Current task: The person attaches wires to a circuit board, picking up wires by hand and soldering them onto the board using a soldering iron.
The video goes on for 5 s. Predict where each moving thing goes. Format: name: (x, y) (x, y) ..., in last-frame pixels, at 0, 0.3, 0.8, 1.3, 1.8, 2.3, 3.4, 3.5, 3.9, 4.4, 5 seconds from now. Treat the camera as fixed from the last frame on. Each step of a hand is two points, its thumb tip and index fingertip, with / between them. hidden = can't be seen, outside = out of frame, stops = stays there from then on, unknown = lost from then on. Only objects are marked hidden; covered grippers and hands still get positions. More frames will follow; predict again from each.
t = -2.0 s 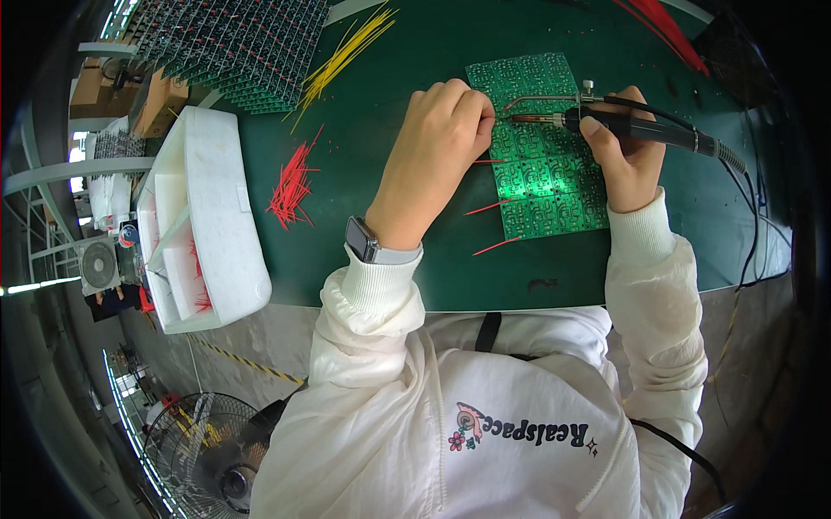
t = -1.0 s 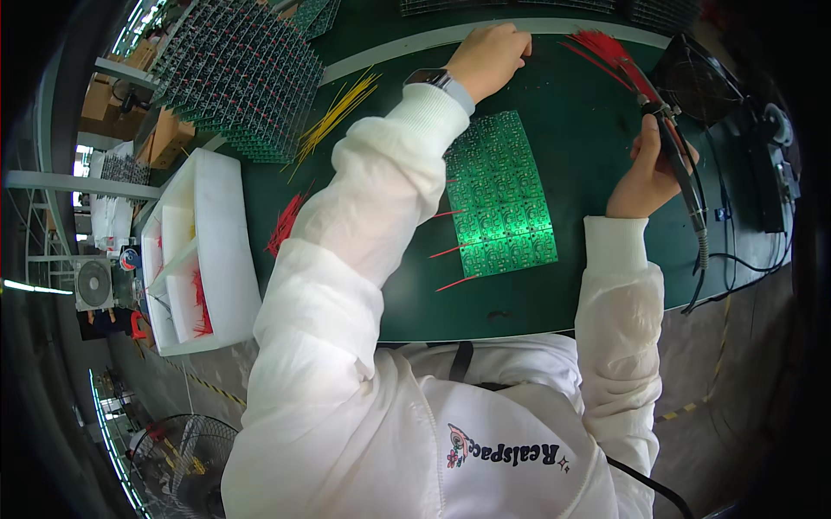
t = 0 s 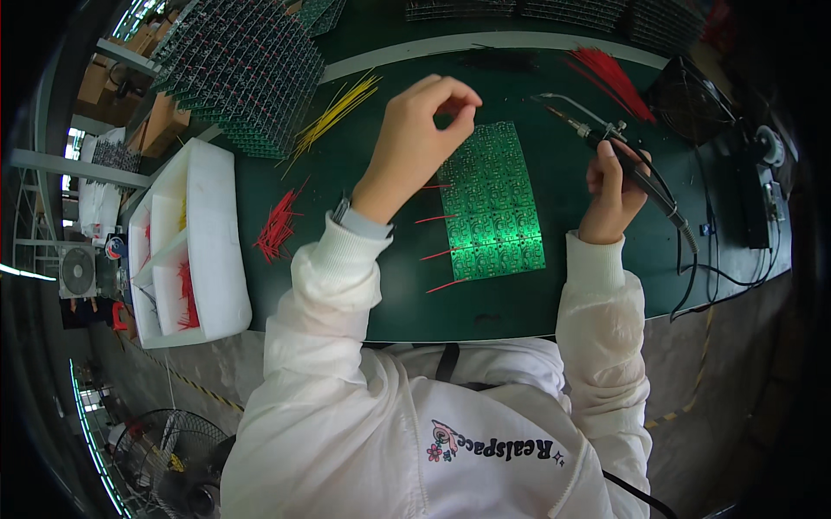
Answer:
soldering iron: (619, 156) (575, 195) (559, 215) (557, 217) (555, 212) (558, 212) (646, 187) (650, 189) (654, 193) (585, 249) (566, 256)
black wire: (479, 105) (449, 196) (450, 209) (451, 212) (456, 209) (456, 209) (376, 241) stops
black wire: hidden hidden hidden hidden hidden hidden hidden hidden (548, 59) (449, 239) (460, 243)
left hand: (471, 113)/(472, 105) (437, 201)/(436, 193) (443, 218)/(440, 212) (441, 219)/(441, 215) (441, 217)/(442, 216) (440, 218)/(442, 216) (504, 100)/(501, 90) (534, 78)/(531, 70) (536, 65)/(532, 60) (438, 242)/(436, 234) (451, 250)/(450, 244)
right hand: (601, 144)/(612, 147) (551, 190)/(562, 184) (540, 216)/(561, 212) (536, 218)/(555, 212) (535, 217)/(554, 209) (537, 215)/(554, 208) (634, 175)/(645, 184) (640, 178)/(650, 188) (643, 181)/(652, 188) (573, 241)/(589, 242) (542, 258)/(567, 253)

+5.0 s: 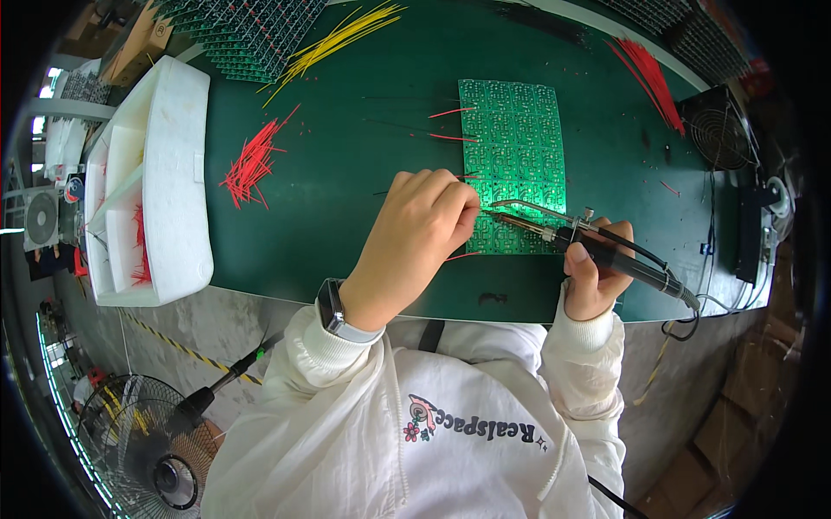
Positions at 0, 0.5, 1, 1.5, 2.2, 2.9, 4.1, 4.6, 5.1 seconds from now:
soldering iron: (591, 248) (587, 246) (587, 246) (587, 243) (587, 241) (650, 238) (591, 276) (581, 284) (579, 282)
black wire: (480, 210) (480, 209) (479, 208) (479, 208) (482, 209) (422, 219) stops
right hand: (569, 244)/(589, 244) (563, 243)/(583, 241) (565, 242)/(584, 240) (567, 240)/(584, 239) (564, 237)/(583, 238) (635, 224)/(649, 232) (574, 270)/(592, 269) (559, 280)/(575, 279) (558, 280)/(573, 277)

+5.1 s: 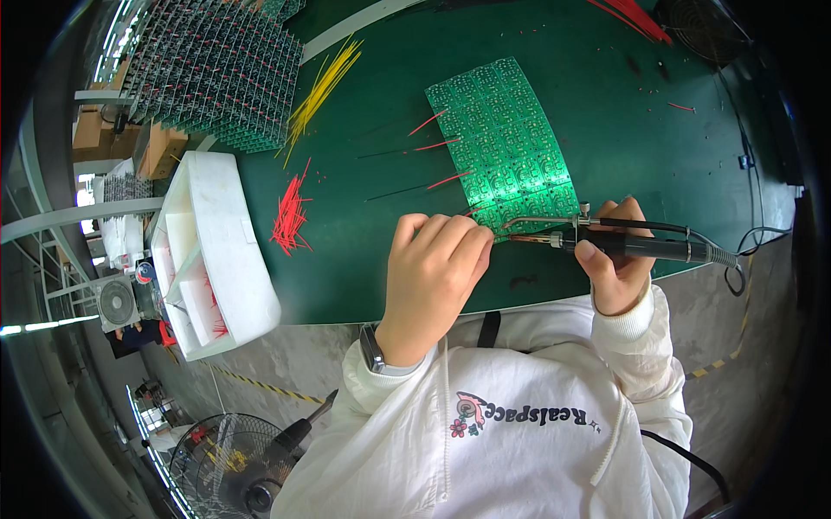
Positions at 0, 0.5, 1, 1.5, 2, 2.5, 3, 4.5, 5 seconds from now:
soldering iron: (604, 243) (600, 241) (598, 243) (598, 241) (607, 242) (667, 184) (591, 57) hidden (563, 87)
black wire: (493, 240) (494, 240) (494, 239) (495, 239) (478, 245) (460, 252) (442, 258) stops
right hand: (579, 247)/(597, 239) (575, 248)/(596, 238) (573, 247)/(593, 239) (571, 246)/(594, 240) (586, 240)/(608, 235) (653, 171)/(662, 169) (566, 46)/(575, 41) unknown

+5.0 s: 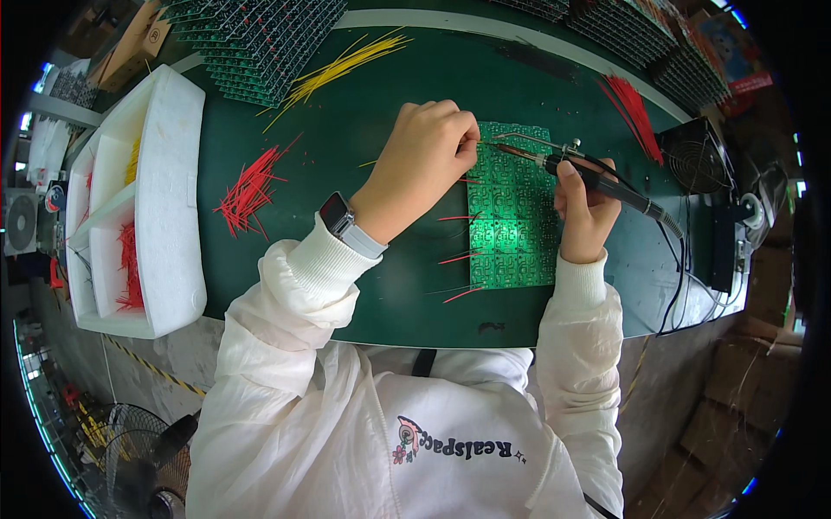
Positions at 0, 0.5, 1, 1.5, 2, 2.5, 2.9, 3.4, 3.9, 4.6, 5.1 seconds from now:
soldering iron: (583, 176) (598, 178) (598, 177) (603, 177) (602, 190) (583, 216) (581, 213) (580, 213) (579, 213) (611, 219) (609, 218)
yellow wire: hidden hidden hidden (405, 39) (399, 83) (416, 173) (416, 172) (418, 175) (418, 175) (386, 179) (386, 179)
left hand: (469, 146)/(467, 144) (466, 137)/(463, 133) (382, 50)/(374, 48) (398, 33)/(394, 33) (449, 91)/(446, 79) (477, 178)/(475, 174) (477, 176)/(474, 173) (479, 175)/(476, 171) (480, 175)/(475, 170) (458, 150)/(456, 143) (337, 76)/(332, 74)
right hand: (559, 166)/(569, 165) (583, 160)/(589, 164) (583, 161)/(589, 164) (586, 161)/(592, 166) (587, 176)/(591, 180) (560, 204)/(572, 206) (559, 202)/(570, 204) (558, 203)/(567, 203) (556, 203)/(566, 203) (601, 201)/(605, 207) (597, 200)/(601, 204)

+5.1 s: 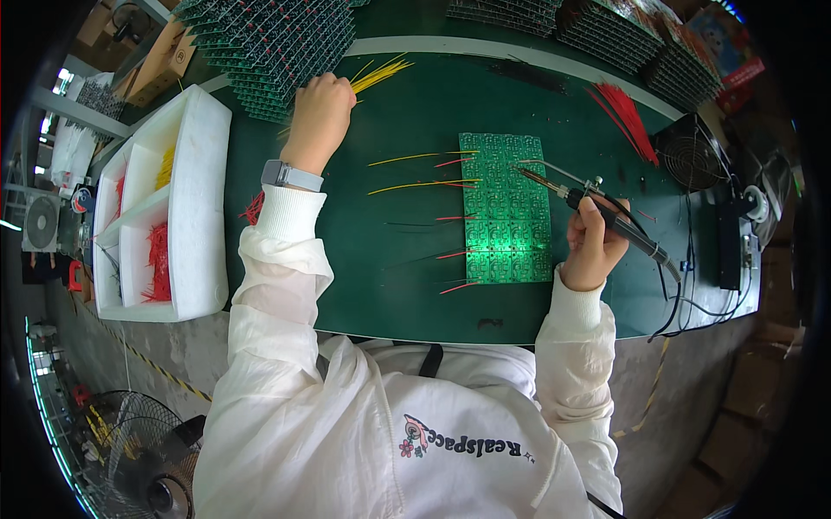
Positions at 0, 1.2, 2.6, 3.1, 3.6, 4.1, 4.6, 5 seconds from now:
soldering iron: (599, 214) (572, 258) (587, 256) (570, 258) (567, 256) (566, 256) (575, 257) (581, 257)
left hand: (350, 99)/(346, 97) (467, 212)/(467, 208) (467, 212)/(466, 210) (461, 210)/(466, 207) (468, 213)/(469, 211) (464, 211)/(467, 210) (466, 212)/(466, 211) (376, 92)/(375, 83)
right hand: (585, 197)/(591, 202) (548, 247)/(563, 246) (573, 241)/(581, 245) (548, 248)/(560, 245) (543, 246)/(555, 244) (542, 247)/(555, 245) (554, 244)/(567, 244) (563, 244)/(576, 245)

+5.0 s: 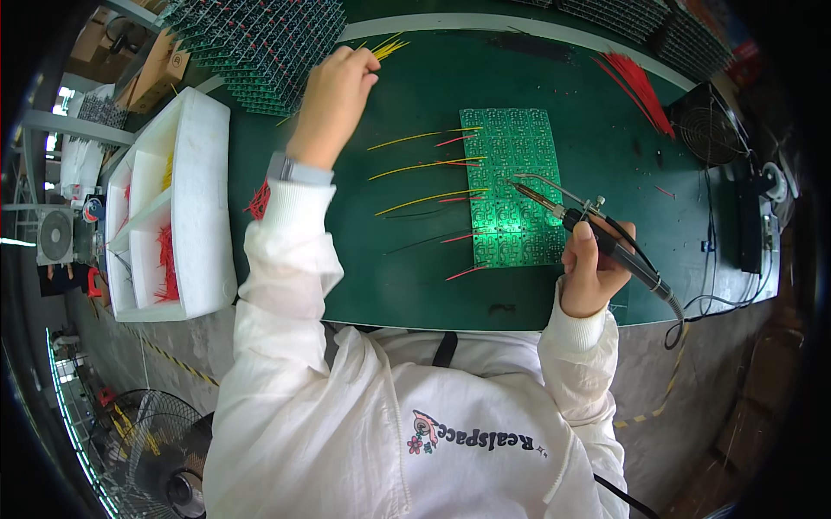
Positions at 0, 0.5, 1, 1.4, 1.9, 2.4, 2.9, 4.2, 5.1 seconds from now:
soldering iron: (596, 237) (597, 239) (598, 240) (598, 243) (589, 274) (583, 273) (582, 273) (598, 273) (590, 295)
yellow wire: hidden hidden (364, 71) (407, 101) (434, 220) (431, 223) stops
yellow wire: hidden hidden (374, 89) (374, 89) (374, 89) (374, 89) (374, 89) (374, 89) (448, 256)
left hand: (373, 75)/(371, 66) (381, 54)/(375, 52) (384, 63)/(378, 62) (400, 107)/(399, 101) (474, 225)/(478, 220) (476, 226)/(480, 224) (475, 226)/(480, 225) (388, 95)/(389, 87) (477, 260)/(483, 253)
right hand: (576, 223)/(590, 224) (577, 224)/(590, 225) (579, 226)/(592, 225) (578, 229)/(592, 230) (567, 264)/(582, 262) (560, 262)/(575, 264) (558, 263)/(573, 265) (578, 258)/(591, 260) (577, 283)/(588, 283)

